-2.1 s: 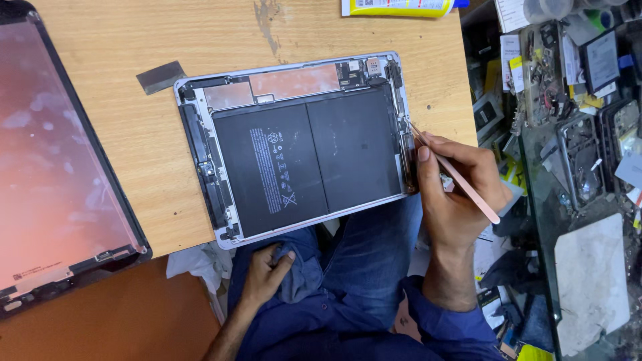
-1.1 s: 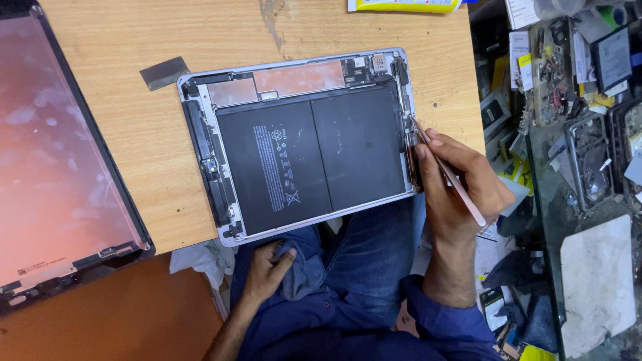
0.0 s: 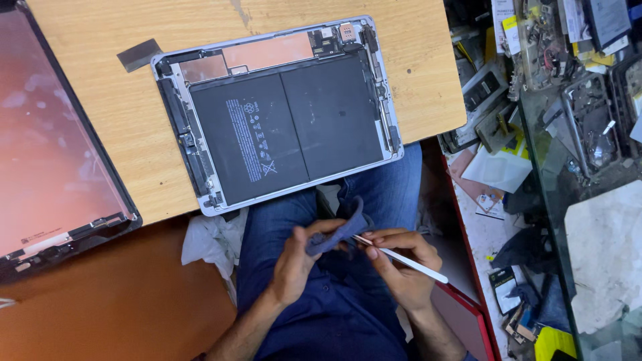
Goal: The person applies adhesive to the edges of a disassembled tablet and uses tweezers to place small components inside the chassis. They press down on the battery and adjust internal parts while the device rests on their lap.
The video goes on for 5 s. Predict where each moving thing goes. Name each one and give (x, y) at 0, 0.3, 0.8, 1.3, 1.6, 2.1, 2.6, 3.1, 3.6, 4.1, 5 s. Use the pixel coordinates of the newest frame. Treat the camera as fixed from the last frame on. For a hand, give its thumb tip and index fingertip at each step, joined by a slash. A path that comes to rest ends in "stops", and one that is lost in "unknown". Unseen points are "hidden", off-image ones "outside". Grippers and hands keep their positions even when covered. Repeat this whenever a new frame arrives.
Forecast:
metal tweezers: (401, 259) (404, 253) (452, 198) (449, 199) (452, 195) (370, 242) (370, 253) (369, 258) (417, 234) (409, 227) (433, 82)
blue-grey cloth: (341, 231) (337, 235) (308, 242) (309, 241) (309, 242) (316, 224) (307, 253) (316, 251) (309, 251) (327, 251) (302, 240)
left hand: (313, 234)/(346, 226) (321, 235)/(326, 226) (296, 231)/(301, 226) (296, 229)/(302, 226) (297, 229)/(303, 227) (305, 244)/(304, 225) (296, 250)/(294, 244) (311, 262)/(310, 247) (303, 242)/(308, 232) (319, 232)/(316, 244) (293, 218)/(294, 213)
right hand: (370, 246)/(379, 242) (380, 248)/(389, 243) (425, 181)/(439, 177) (426, 182)/(439, 180) (431, 184)/(445, 183) (354, 241)/(355, 233) (354, 251)/(353, 244) (346, 256)/(347, 245) (403, 222)/(401, 208) (406, 234)/(385, 221) (400, 61)/(423, 57)

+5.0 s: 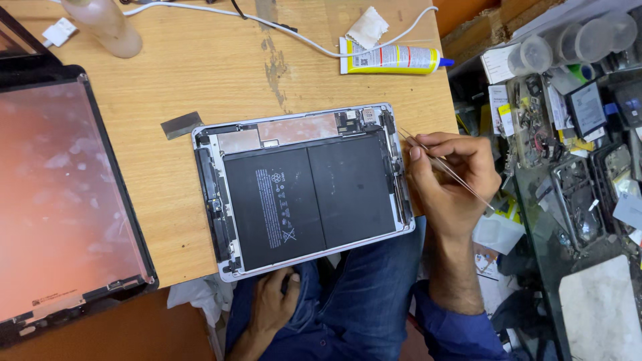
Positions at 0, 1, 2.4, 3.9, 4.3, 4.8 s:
metal tweezers: (447, 170) (449, 157) (431, 177) (464, 165) (440, 171) (436, 166)
blue-grey cloth: (304, 296) (327, 263) stops
left hand: (296, 273)/(297, 267) (317, 270)/(314, 228) (320, 274)/(316, 232) (319, 274)/(314, 234) (321, 273)/(316, 236) (317, 269)/(314, 233)
right hand: (417, 148)/(439, 148) (418, 141)/(429, 134) (413, 156)/(421, 149) (437, 148)/(450, 143) (417, 154)/(425, 145) (416, 146)/(425, 146)

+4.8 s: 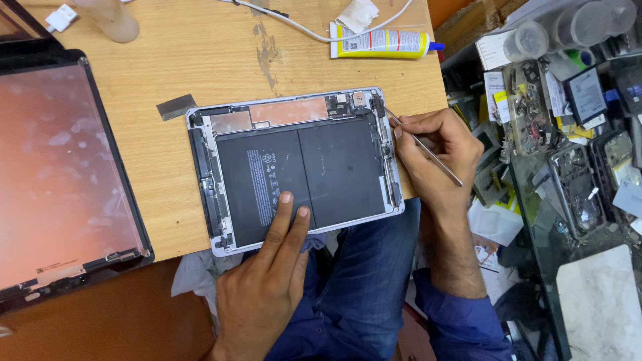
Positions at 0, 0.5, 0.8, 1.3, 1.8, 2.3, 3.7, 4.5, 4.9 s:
metal tweezers: (424, 147) (423, 152) (423, 152) (422, 152) (423, 152) (420, 152) (429, 273) (383, 343) (376, 342)
blue-grey cloth: (314, 243) (314, 243) (314, 243) (314, 243) (314, 243) (314, 243) (313, 325) (326, 310) outside
left hand: (306, 249)/(303, 213) (306, 249)/(302, 213) (306, 250)/(302, 214) (306, 249)/(303, 214) (306, 251)/(303, 214) (306, 251)/(303, 213) (295, 289)/(304, 289) (336, 322)/(318, 279) (330, 358)/(321, 353)
right hand: (404, 128)/(413, 128) (404, 129)/(413, 129) (403, 133)/(411, 130) (403, 131)/(412, 129) (403, 132)/(411, 128) (402, 132)/(409, 129) (438, 273)/(430, 260) (353, 344)/(363, 325) (352, 355)/(356, 346)

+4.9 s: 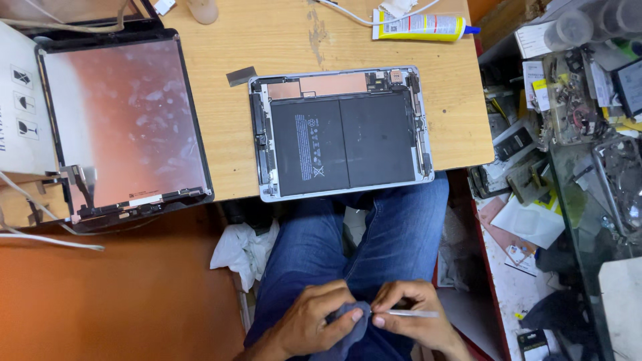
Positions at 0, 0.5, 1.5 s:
metal tweezers: (401, 312) (428, 289) hidden
blue-grey cloth: (348, 329) (317, 290) (325, 273)
left hand: (357, 314)/(348, 312) (318, 256)/(320, 264) (322, 233)/(322, 244)
right hand: (377, 322)/(382, 314) (411, 288)/(411, 278) (463, 273)/(467, 274)

